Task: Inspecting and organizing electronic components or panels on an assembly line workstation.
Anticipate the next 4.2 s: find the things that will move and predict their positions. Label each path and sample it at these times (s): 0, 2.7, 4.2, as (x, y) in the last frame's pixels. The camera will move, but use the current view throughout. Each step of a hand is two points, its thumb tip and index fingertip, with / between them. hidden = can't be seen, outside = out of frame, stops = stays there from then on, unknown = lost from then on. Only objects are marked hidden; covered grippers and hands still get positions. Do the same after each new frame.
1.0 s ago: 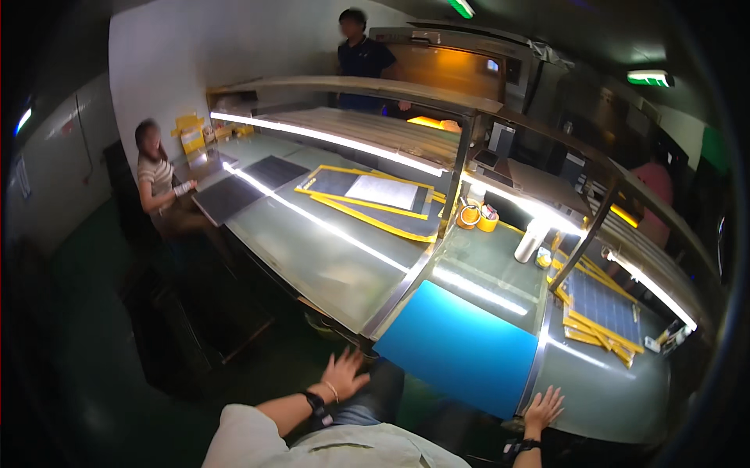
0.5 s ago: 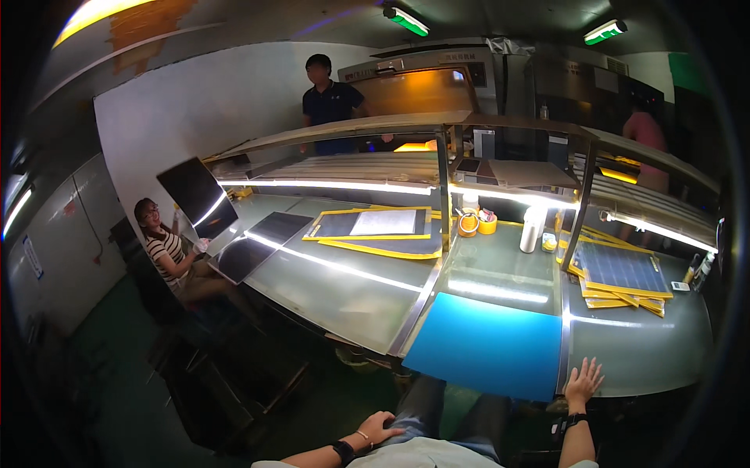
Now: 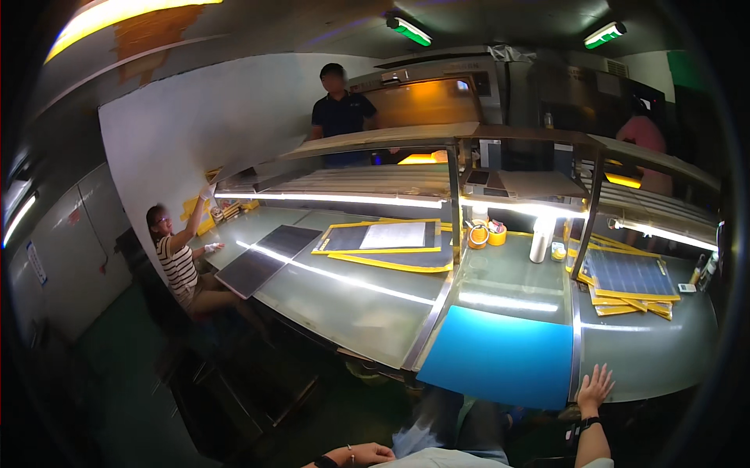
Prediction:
left hand: (393, 458)/(391, 463) (384, 332)/(364, 323) unknown

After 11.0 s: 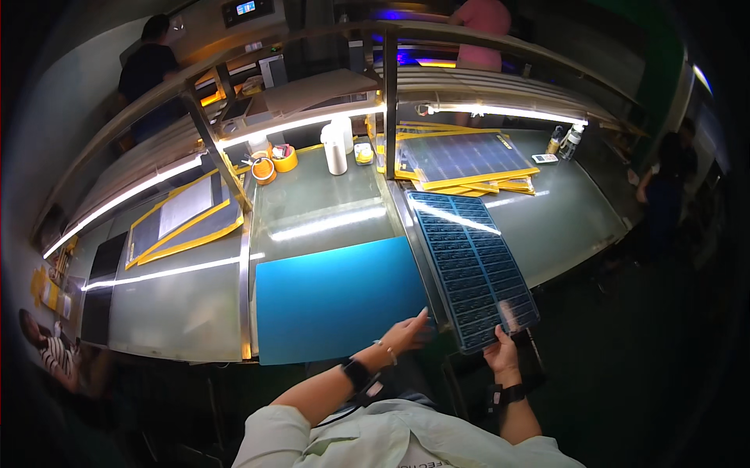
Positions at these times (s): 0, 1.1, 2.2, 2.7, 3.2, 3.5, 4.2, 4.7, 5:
circuit film with strip pattern: (471, 269) (487, 238) (356, 294) (338, 301) (338, 306) (337, 305) (333, 305) (341, 303) (341, 303)
left hand: (427, 319)/(434, 323) (464, 321)/(464, 334) (283, 304)/(284, 302) (258, 280)/(260, 279) (265, 289)/(249, 279) (265, 286)/(262, 266) (269, 285)/(267, 271) (276, 284)/(264, 270) unknown
right hand: (499, 327)/(492, 323) (540, 261)/(538, 265) (458, 326)/(458, 327) (438, 333)/(444, 337) (441, 335)/(447, 335) (445, 333)/(450, 331) (426, 300)/(418, 281) (415, 259)/(408, 240) (437, 301)/(429, 280)

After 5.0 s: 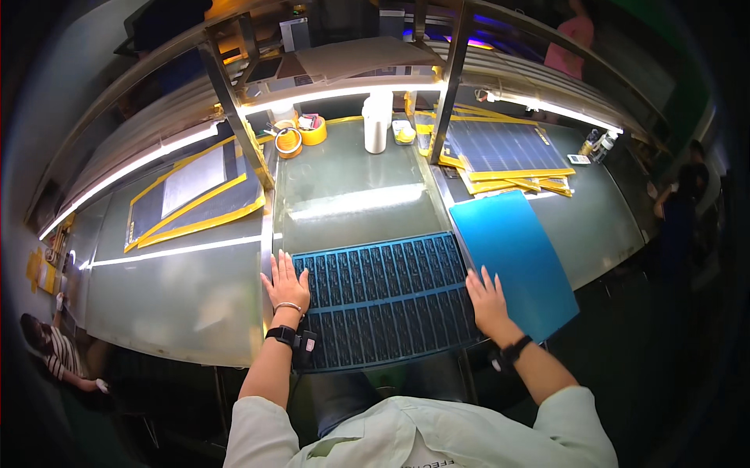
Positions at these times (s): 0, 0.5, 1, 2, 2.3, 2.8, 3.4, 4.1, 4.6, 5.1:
blue plate: (380, 301) (380, 301) (369, 300) (353, 300) stops
blue plate: (517, 262) (517, 262) (517, 262) (519, 258) (518, 255) (490, 271) (490, 264) (489, 270) (516, 268) (512, 271)
circuit film with square grid pattern: hidden hidden hidden hidden hidden (491, 276) (491, 269) (504, 261) (572, 248) (501, 295)
right hand: (476, 300)/(469, 278) (490, 342)/(482, 319) (488, 320)/(472, 302) (572, 296)/(575, 297) (567, 299)/(558, 296) (487, 368)/(493, 349) (483, 368)/(487, 349) (561, 291)/(559, 299) (626, 274)/(621, 270) (600, 327)/(603, 321)

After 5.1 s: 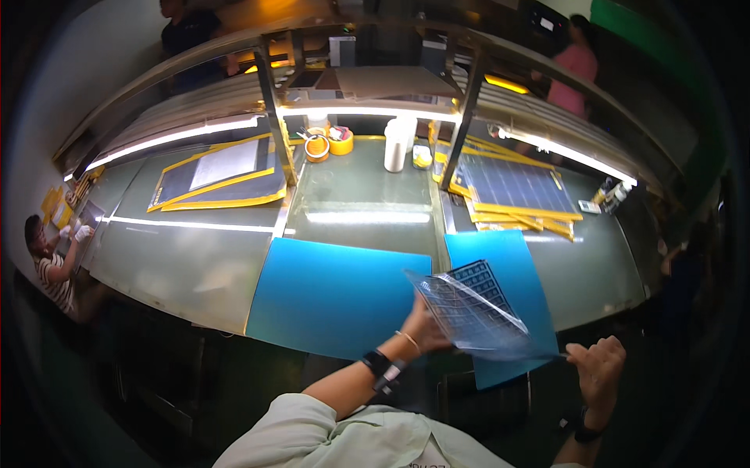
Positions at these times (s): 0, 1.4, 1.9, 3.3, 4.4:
circuit film with square grid pattern: (475, 311) (341, 299) (339, 300) (342, 300) (331, 299)
left hand: (429, 301)/(455, 310) (243, 329)/(242, 328) (242, 328)/(242, 330) (239, 329)/(239, 329) (246, 336)/(239, 331)
right hand: (567, 354)/(572, 348) (422, 361)/(426, 366) (423, 361)/(428, 366) (426, 361)/(430, 364) (429, 357)/(435, 363)

